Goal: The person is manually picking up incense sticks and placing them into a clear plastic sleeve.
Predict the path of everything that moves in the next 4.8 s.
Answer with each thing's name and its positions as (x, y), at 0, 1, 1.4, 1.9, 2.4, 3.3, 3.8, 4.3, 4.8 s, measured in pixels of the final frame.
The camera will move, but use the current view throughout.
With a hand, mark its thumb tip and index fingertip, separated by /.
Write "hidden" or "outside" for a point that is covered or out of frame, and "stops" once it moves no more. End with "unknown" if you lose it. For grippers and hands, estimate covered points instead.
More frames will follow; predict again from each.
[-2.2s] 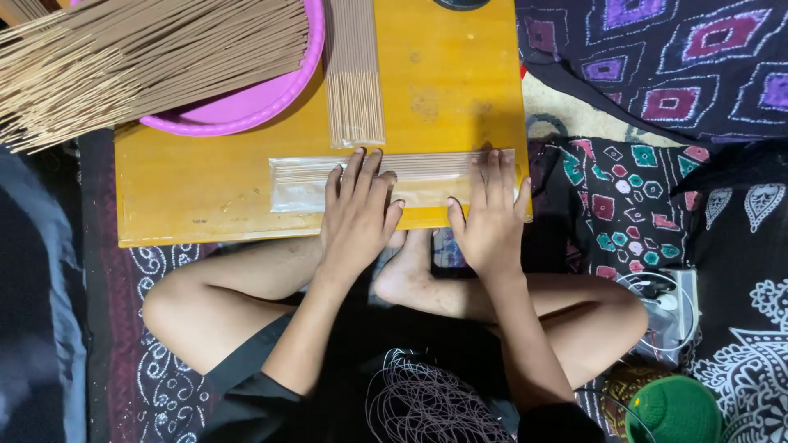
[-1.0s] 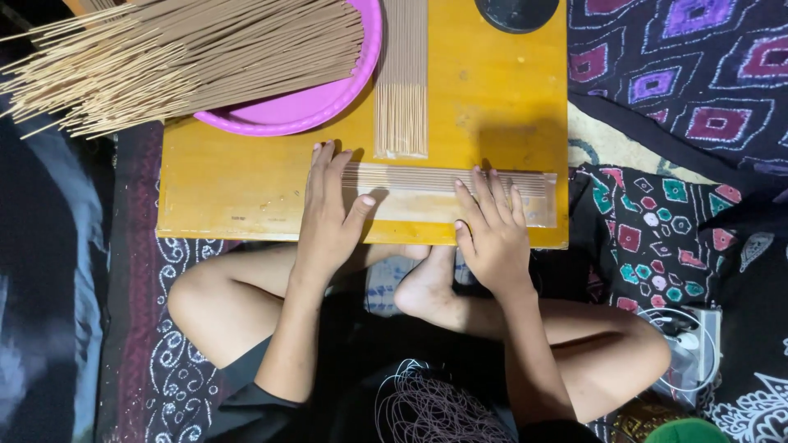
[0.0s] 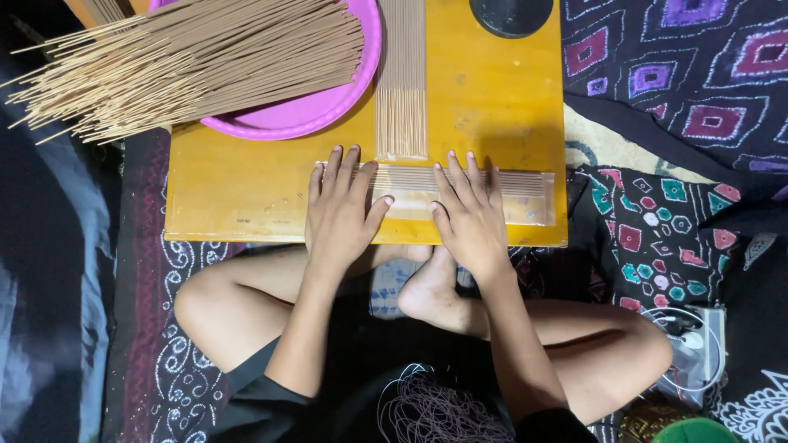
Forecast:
single incense stick: hidden hidden hidden (241, 139) (328, 208) (371, 202) (381, 203) (407, 197) (427, 196)
left hand: (391, 200)/(373, 165) (201, 131)/(203, 132) (161, 122)/(169, 124) (164, 151)/(167, 154) (367, 199)/(362, 200) (409, 202)/(392, 208) (406, 202)/(386, 205) (401, 196)/(387, 193) (405, 200)/(394, 187)
right hand: (436, 206)/(432, 168) (317, 152)/(292, 147) (257, 128)/(231, 115) (255, 136)/(242, 132) (397, 199)/(389, 195) (417, 205)/(420, 197) (422, 206)/(424, 204) (433, 200)/(431, 197) (433, 198)/(430, 196)

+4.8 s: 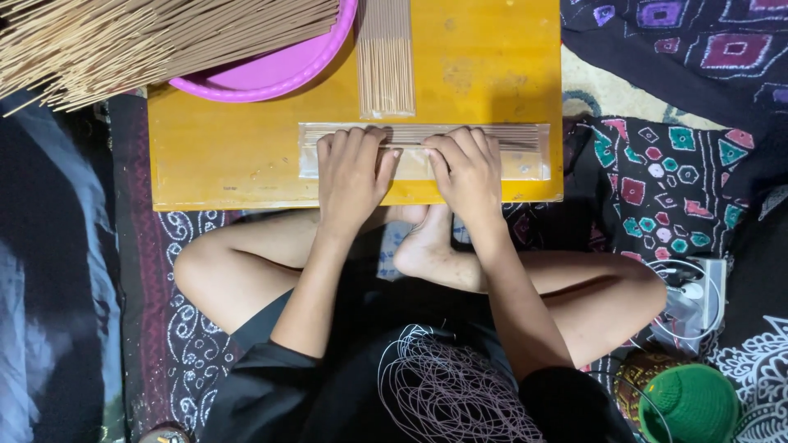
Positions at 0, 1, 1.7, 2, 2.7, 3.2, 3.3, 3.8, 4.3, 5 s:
single incense stick: (421, 145) (453, 142) (456, 148) (447, 149) (405, 141) (368, 137) (364, 136) (331, 135) (268, 133) (195, 164)
left hand: (398, 150)/(385, 137) (392, 142)/(388, 144) (394, 145)/(391, 145) (406, 148)/(402, 148) (394, 142)/(384, 139) (386, 134)/(380, 135) (400, 139)/(390, 133) (391, 136)/(386, 140) (377, 147)/(383, 137) (287, 122)/(284, 128)
right hand: (428, 147)/(425, 145) (427, 146)/(428, 141) (424, 151)/(425, 146) (424, 151)/(423, 148) (431, 146)/(424, 142) (436, 140)/(425, 134) (432, 144)/(424, 141) (441, 142)/(425, 132) (432, 144)/(428, 116) (435, 148)/(423, 145)

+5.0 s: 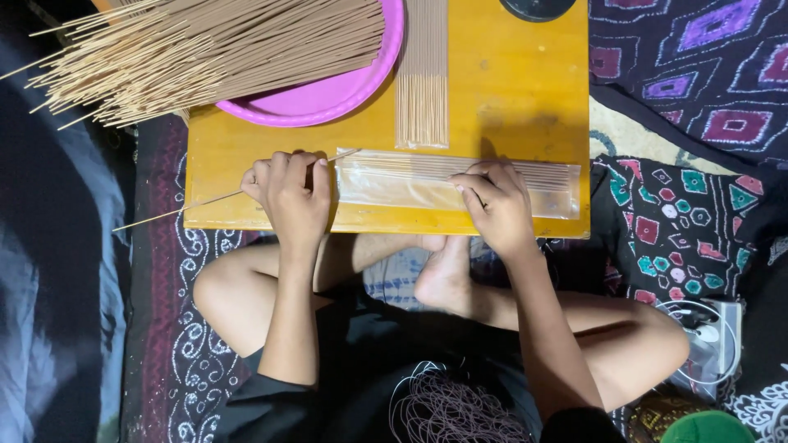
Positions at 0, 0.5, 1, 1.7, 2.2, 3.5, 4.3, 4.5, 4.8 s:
clear plastic sleeve partly filled with incense sticks: (457, 185) (484, 185) stops
single incense stick: (238, 192) (228, 181) (260, 174) (295, 171) (332, 169) (356, 175) (362, 175) (361, 177) (356, 181)
left hand: (326, 156)/(323, 160) (337, 164)/(334, 167) (344, 170)/(342, 172) (299, 172)/(305, 174) (340, 170)/(343, 169) (355, 171)/(346, 171) (365, 172)/(349, 173) (363, 174)/(348, 174) (322, 181)/(313, 176)
right hand: (463, 185)/(452, 181) (490, 182)/(480, 178) (490, 183)/(476, 183) (484, 186)/(480, 153) (481, 188)/(480, 151) (486, 183)/(478, 171) (482, 183)/(476, 180) stops

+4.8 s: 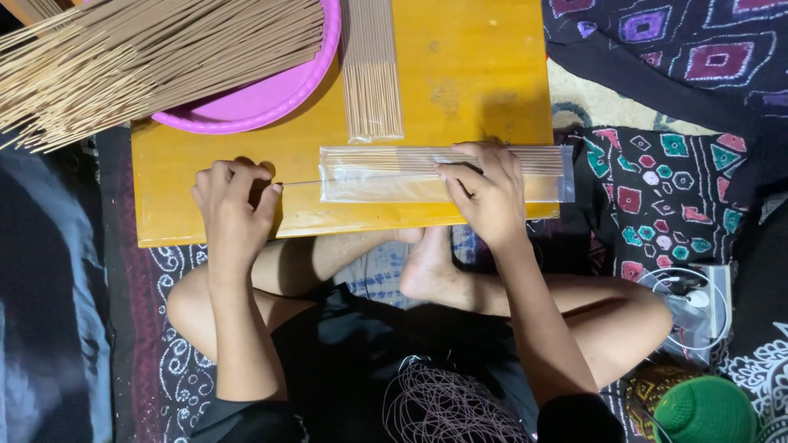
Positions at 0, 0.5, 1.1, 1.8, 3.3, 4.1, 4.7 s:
single incense stick: (318, 182) (327, 176) (348, 173) (368, 173) (408, 174) hidden hidden
left hand: (282, 186)/(271, 181) (287, 179)/(277, 176) (273, 186)/(279, 171) (283, 170)/(274, 173) (304, 188)/(306, 172) (373, 178)/(330, 138) (370, 186)/(333, 142)
right hand: (446, 172)/(440, 171) (447, 172)/(439, 171) (445, 172)/(435, 168) (448, 173)/(440, 173) (448, 175)/(440, 174) (445, 172)/(435, 162) (518, 201)/(509, 194)

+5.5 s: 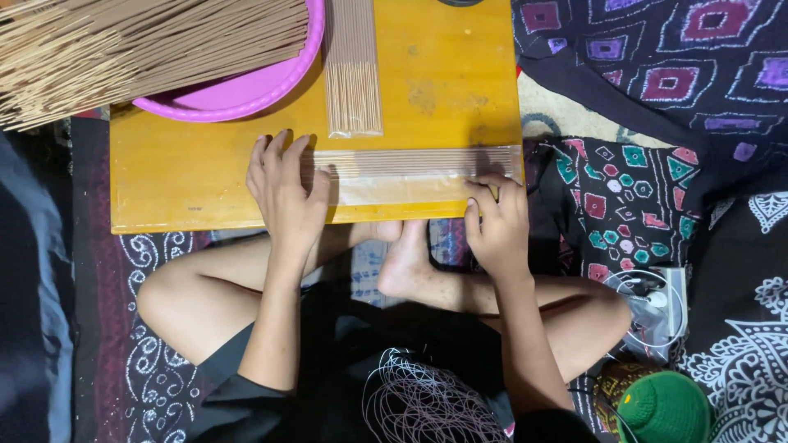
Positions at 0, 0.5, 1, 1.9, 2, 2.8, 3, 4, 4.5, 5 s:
left hand: (326, 173)/(310, 139) (419, 193)/(426, 155) (416, 188)/(420, 159) (330, 186)/(312, 149) (332, 185)/(314, 148) (317, 185)/(290, 157) (318, 201)/(283, 160) (383, 176)/(377, 148) (375, 177)/(374, 153) (374, 176)/(376, 154)
right hand: (469, 198)/(459, 186) (463, 204)/(453, 185) (457, 170)/(448, 156) (438, 179)/(439, 137) (436, 179)/(436, 138) (436, 178)/(436, 139) (435, 169)/(439, 130) (438, 170)/(441, 129) (442, 167)/(442, 136) (438, 169)/(443, 141)

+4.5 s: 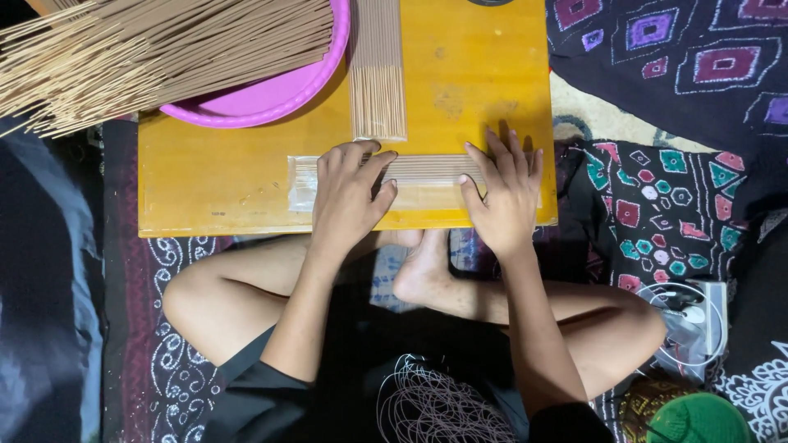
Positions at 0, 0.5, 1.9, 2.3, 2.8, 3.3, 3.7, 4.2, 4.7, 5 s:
left hand: (393, 185)/(393, 160) (392, 184)/(395, 161) (390, 191)/(389, 174) (390, 191)/(389, 173) (395, 187)/(391, 170) (399, 188)/(394, 171) (394, 196)/(386, 173) (395, 203)/(387, 179) (394, 187)/(393, 175) (390, 189)/(392, 176)
right hand: (462, 175)/(464, 143) (458, 178)/(464, 149) (458, 193)/(464, 164) (460, 192)/(465, 163) (461, 194)/(465, 163) (455, 190)/(467, 157) (462, 193)/(464, 160) (456, 199)/(456, 174) (457, 194)/(455, 170) (440, 198)/(432, 178)

